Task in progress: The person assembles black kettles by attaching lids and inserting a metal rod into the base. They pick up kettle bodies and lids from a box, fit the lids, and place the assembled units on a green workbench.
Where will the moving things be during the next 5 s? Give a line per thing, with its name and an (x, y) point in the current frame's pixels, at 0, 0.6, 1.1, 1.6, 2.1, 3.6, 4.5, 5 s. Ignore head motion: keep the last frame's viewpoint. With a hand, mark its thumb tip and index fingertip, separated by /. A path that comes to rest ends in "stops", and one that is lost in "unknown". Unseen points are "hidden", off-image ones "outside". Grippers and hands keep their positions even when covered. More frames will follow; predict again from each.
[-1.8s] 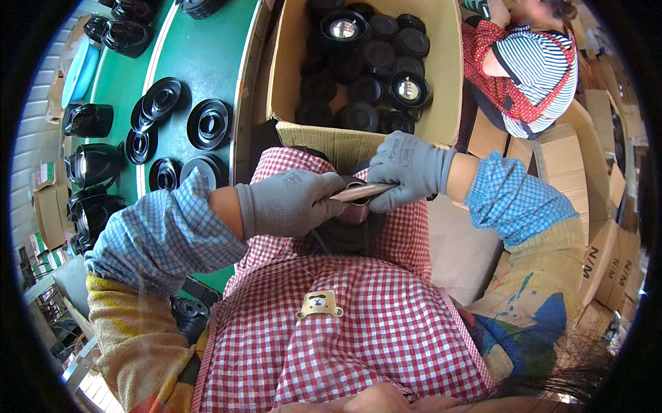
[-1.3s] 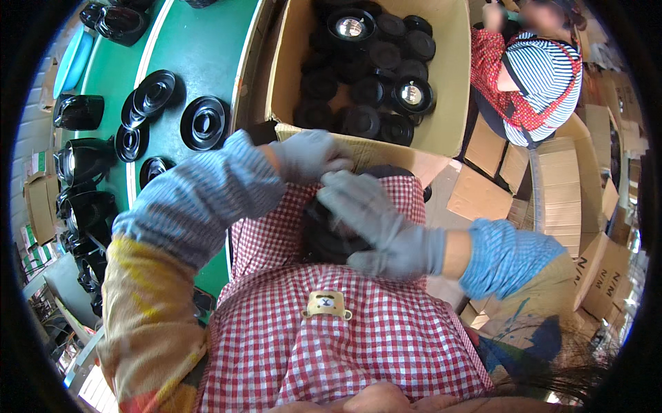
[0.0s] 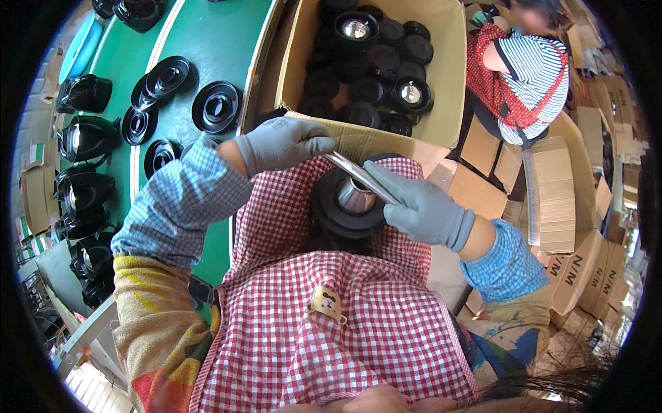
metal T-handle tool with conical head: (359, 184) (356, 187) (361, 177) (362, 179) (359, 168) (252, 38) (431, 98) (524, 156)
glossy black kettle: (346, 212) (346, 212) (346, 212) (346, 212) (346, 212) (120, 40) (124, 36) (124, 36)
glossy black kettle: (86, 94) (86, 94) (86, 94) (86, 94) (86, 94) (86, 94) hidden (344, 145)
left hand: (333, 149)/(325, 143) (357, 156)/(343, 161) (346, 180)/(355, 151) (395, 264)/(387, 248) (295, 170)/(312, 145) (124, 49)/(122, 54) unknown
right hand: (389, 208)/(369, 167) (362, 196)/(358, 149) (399, 151)/(353, 118) (345, 156)/(339, 148) (370, 152)/(379, 141) (260, 48)/(267, 51) (428, 122)/(429, 118) (499, 166)/(488, 134)

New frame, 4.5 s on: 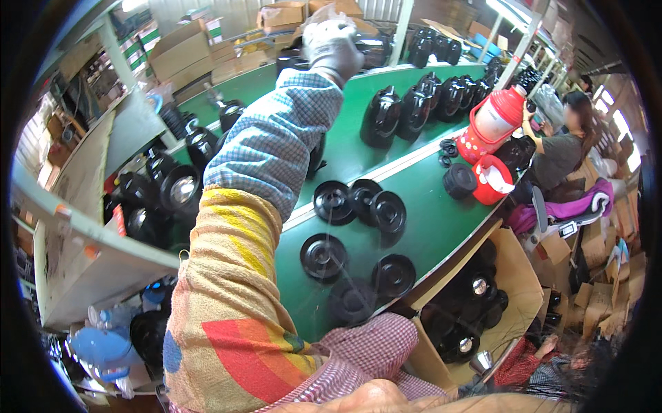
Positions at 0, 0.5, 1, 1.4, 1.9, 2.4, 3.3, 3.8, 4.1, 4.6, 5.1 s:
metal T-handle tool with conical head: (486, 361) (512, 411) (461, 402) (434, 399) (432, 398) (425, 398) (441, 395) (435, 391) (435, 406) (474, 374) (468, 380)
glossy black kettle: (357, 52) (457, 374) (396, 397) (416, 409) (416, 409) (416, 409) (416, 409) (416, 409) (416, 409) (399, 381) (439, 253)
left hand: (353, 46)/(348, 34) (432, 363)/(437, 351) (359, 407)/(364, 393) (430, 383)/(440, 377) (431, 385)/(439, 381) (419, 391)/(426, 382) outside outside outside/(412, 409) (356, 398)/(362, 399) (415, 271)/(409, 265)
right hand: (474, 373)/(475, 371) (498, 412)/(504, 397) outside (435, 409)/(433, 411) (431, 409)/(435, 404) (424, 409)/(430, 400) (479, 403)/(455, 373) (457, 374)/(435, 374) (428, 409)/(436, 405) (467, 389)/(457, 383) (462, 396)/(452, 391)

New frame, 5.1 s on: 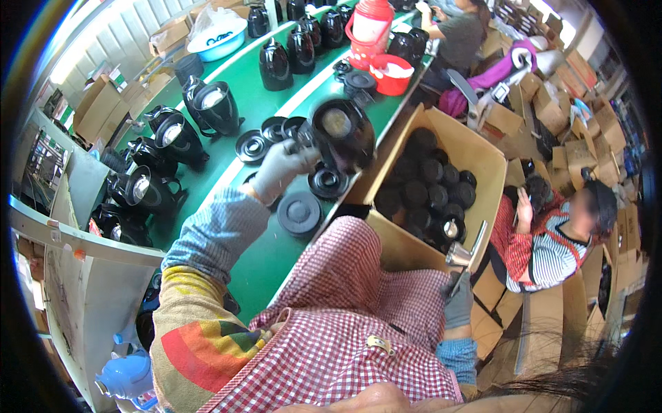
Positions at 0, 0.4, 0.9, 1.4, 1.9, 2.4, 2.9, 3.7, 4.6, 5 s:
metal T-handle tool with conical head: (463, 255) (462, 258) (462, 260) (463, 262) (470, 243) (478, 219) (469, 244) (428, 276) (433, 263) (428, 270)
glossy black kettle: (339, 134) (292, 75) (272, 64) (277, 64) stops
glossy black kettle: (193, 92) (193, 92) (193, 92) (195, 89) (201, 38) (421, 246) (391, 295) (430, 276) stops
left hand: (321, 155)/(316, 154) (292, 77)/(295, 83) (276, 64)/(272, 72) (198, 96)/(186, 106) (192, 61)/(189, 62) (363, 265)/(394, 263) (351, 302)/(355, 298) (416, 258)/(422, 252) (450, 263)/(448, 267) (425, 241)/(415, 243)
right hand: (467, 273)/(454, 274) (467, 272)/(455, 274) (463, 253)/(453, 259) (457, 240)/(448, 246) (469, 261)/(456, 264) (450, 238)/(434, 220) (467, 274)/(462, 271) (440, 285)/(435, 289) (431, 292)/(408, 256) (448, 291)/(435, 267)

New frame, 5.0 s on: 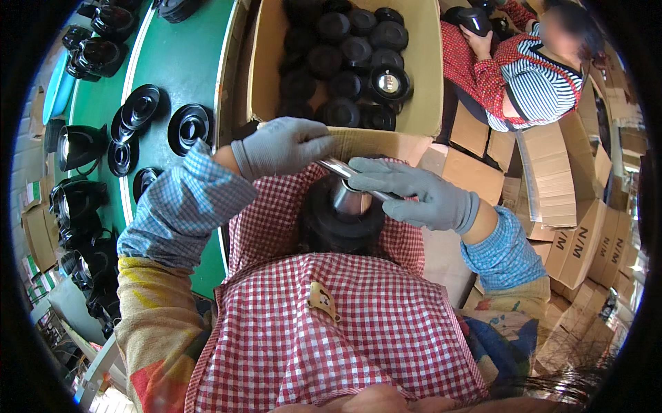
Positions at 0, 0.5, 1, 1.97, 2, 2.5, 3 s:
left hand: (331, 143)/(326, 145) (344, 152)/(331, 156) (339, 127)/(341, 109) (397, 248)/(413, 224) (408, 260)/(425, 239) (416, 242)/(422, 228) (377, 275)/(367, 264)
right hand: (392, 211)/(355, 186) (387, 209)/(357, 181) (370, 201)/(345, 168) (374, 181)/(338, 175) (375, 177)/(336, 176) (314, 162)/(308, 175) (357, 159)/(357, 175)

